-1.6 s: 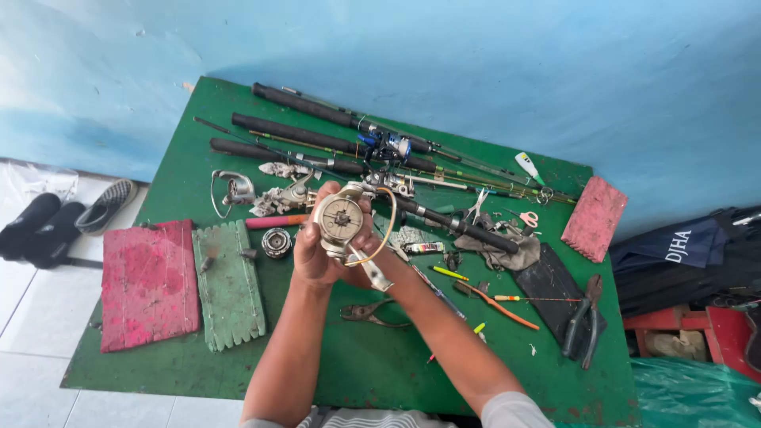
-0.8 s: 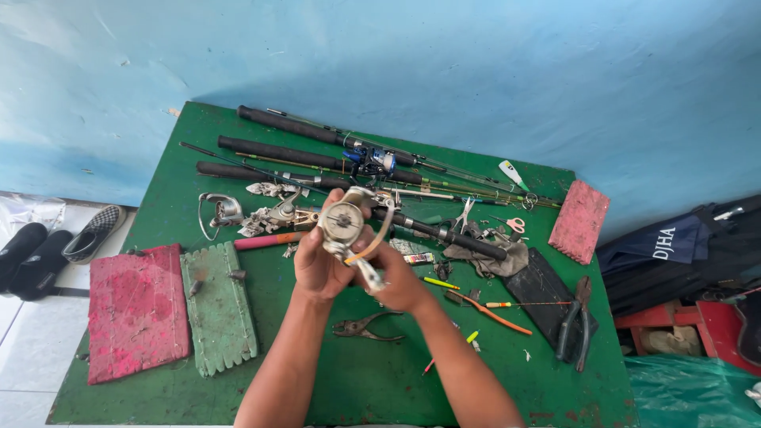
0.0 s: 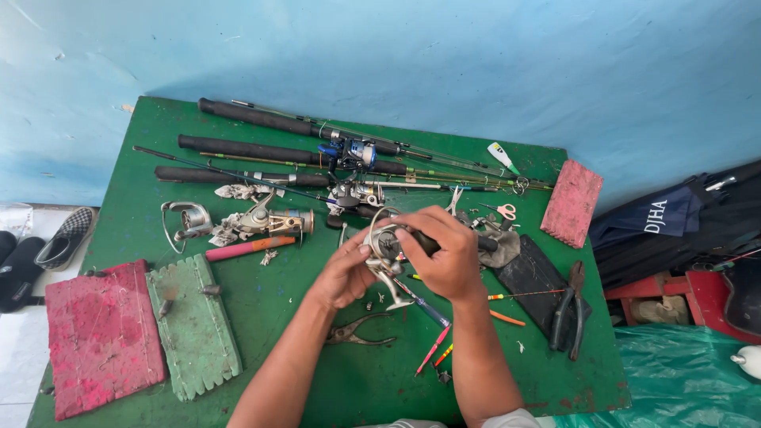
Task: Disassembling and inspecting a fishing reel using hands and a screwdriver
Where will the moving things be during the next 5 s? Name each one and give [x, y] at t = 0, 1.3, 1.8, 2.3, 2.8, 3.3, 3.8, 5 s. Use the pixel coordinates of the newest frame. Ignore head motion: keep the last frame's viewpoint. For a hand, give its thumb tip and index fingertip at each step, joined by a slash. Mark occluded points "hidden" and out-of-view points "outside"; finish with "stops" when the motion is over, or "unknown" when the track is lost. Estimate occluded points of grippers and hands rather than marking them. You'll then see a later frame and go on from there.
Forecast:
silver spinning reel body with gold bail: [384, 244] [369, 231] [371, 230] [367, 229] [368, 232] [364, 231] [350, 231] [346, 234]
black and silver reel spool: [420, 243] [396, 223] [397, 222] [394, 221] [391, 225] [388, 226] [418, 213] [384, 290]
left hand: [363, 242]/[384, 216] [380, 260]/[363, 213] [382, 256]/[365, 210] [377, 254]/[362, 208] [373, 253]/[361, 211] [368, 249]/[358, 210] [338, 243]/[345, 203] [325, 238]/[351, 203]
right hand: [402, 230]/[398, 225] [417, 211]/[394, 197] [413, 213]/[396, 197] [400, 230]/[399, 201] [389, 238]/[391, 207] [388, 240]/[389, 210] [420, 225]/[429, 192] [383, 293]/[385, 268]

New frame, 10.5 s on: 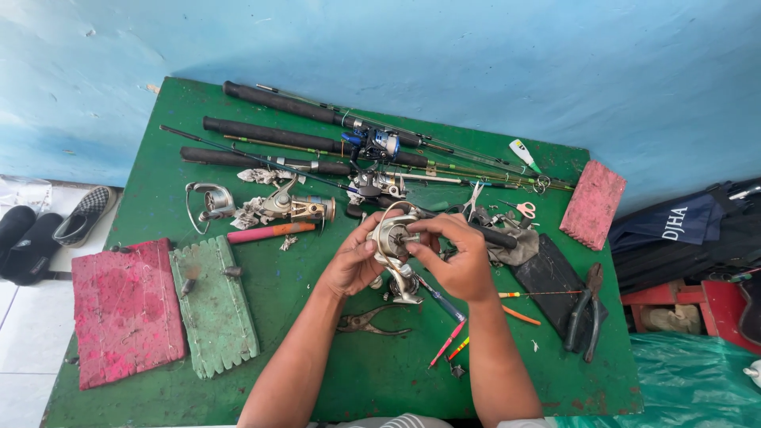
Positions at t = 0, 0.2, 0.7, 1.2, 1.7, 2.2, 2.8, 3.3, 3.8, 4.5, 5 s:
silver spinning reel body with gold bail: [395, 238] [393, 239] [394, 241] [392, 240] [385, 248] [379, 258] [385, 259] [385, 253] [383, 251] [373, 252] [355, 235]
left hand: [373, 240]/[396, 210] [370, 239]/[395, 213] [371, 242]/[397, 217] [373, 245]/[392, 210] [364, 257]/[386, 218] [353, 259]/[388, 222] [362, 257]/[396, 229] [364, 253]/[397, 220] [363, 258]/[390, 221] [347, 243]/[387, 220] [332, 232]/[364, 204]
right hand: [404, 245]/[408, 232] [406, 244]/[405, 231] [400, 248]/[401, 236] [397, 243]/[399, 237] [387, 259]/[396, 242] [390, 275]/[397, 254] [394, 267]/[393, 257] [395, 260]/[393, 252] [388, 255]/[393, 250] [398, 270]/[402, 248] [447, 264]/[445, 261]

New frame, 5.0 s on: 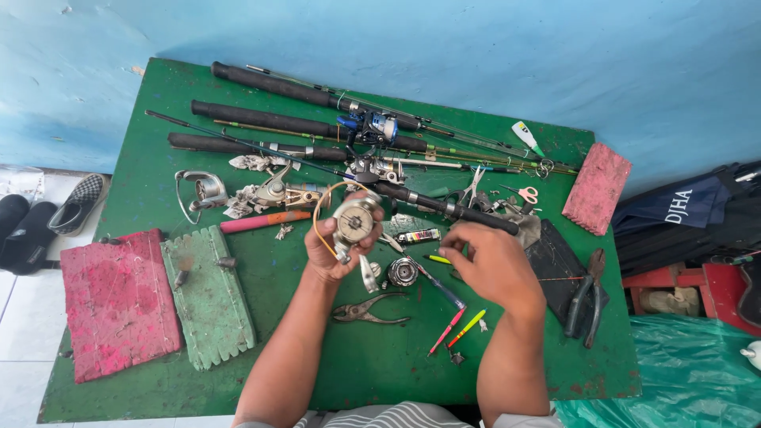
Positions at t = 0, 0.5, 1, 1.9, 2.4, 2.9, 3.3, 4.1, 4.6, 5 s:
silver spinning reel body with gold bail: [354, 224] [347, 216] [348, 216] [337, 222] [335, 223] [320, 220] [321, 225] [344, 231] [311, 219] [357, 240]
left hand: [330, 220]/[364, 192] [322, 213]/[352, 184] [324, 212]/[354, 185] [314, 211]/[356, 186] [312, 211]/[354, 184] [296, 209]/[337, 184] [295, 211]/[336, 190] [322, 217]/[359, 197] [292, 203]/[335, 182] [337, 221]/[369, 203]
right hand: [449, 254]/[447, 250] [436, 273]/[439, 267] [458, 301]/[452, 291] [487, 302]/[484, 293] [471, 302]/[468, 294] [414, 288]/[408, 282] [408, 251]/[402, 246] [395, 300]/[393, 294] [462, 279]/[462, 267] [453, 290]/[460, 282]

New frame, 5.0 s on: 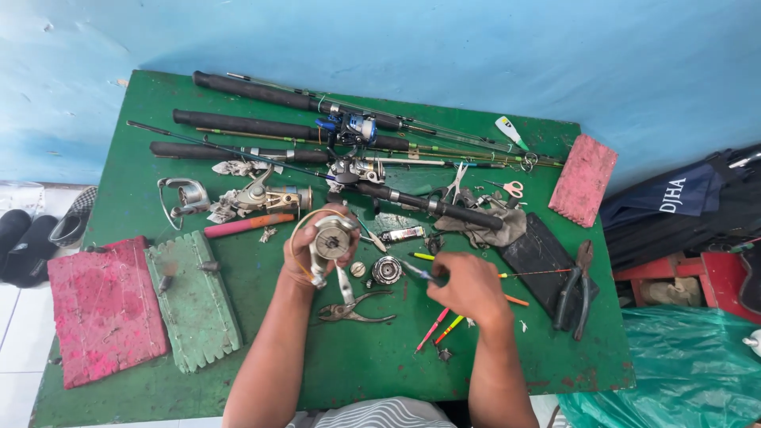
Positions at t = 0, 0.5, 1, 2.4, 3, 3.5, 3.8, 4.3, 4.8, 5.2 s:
silver spinning reel body with gold bail: [332, 243] [348, 236] [354, 239] [356, 240] [359, 243] [361, 235] [363, 228] [370, 233] stops
screwdriver with translucent purple handle: [426, 276] [430, 204] [406, 218] [407, 248] [410, 240] [431, 234] [408, 243] [396, 252] [394, 250] [400, 248]
left hand: [310, 225]/[343, 205] [326, 229]/[352, 202] [334, 240]/[349, 208] [336, 228]/[361, 204] [341, 233]/[364, 211] [341, 226]/[365, 202] [341, 222]/[362, 196] [355, 232]/[370, 204] stops
right hand: [432, 287]/[439, 280] [461, 204]/[444, 200] [395, 230]/[408, 224] [378, 242]/[396, 247] [388, 243]/[407, 241] [413, 233]/[424, 231] [384, 236]/[387, 227] [371, 233]/[375, 228] stops

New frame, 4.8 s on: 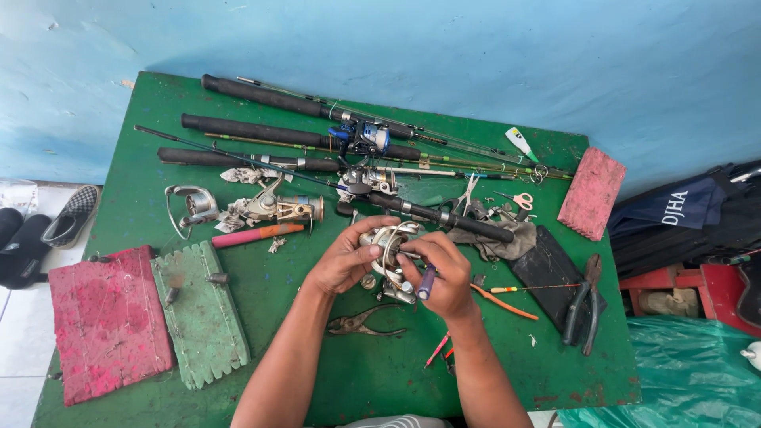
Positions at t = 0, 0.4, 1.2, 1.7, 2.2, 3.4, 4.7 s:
screwdriver with translucent purple handle: [428, 276] [434, 273] [429, 268] [434, 263] [441, 272] [441, 267] [440, 261]
right hand: [399, 253]/[401, 248] [400, 250]/[404, 247] [399, 252]/[400, 245] [397, 248]/[415, 263] [400, 259]/[405, 246] stops

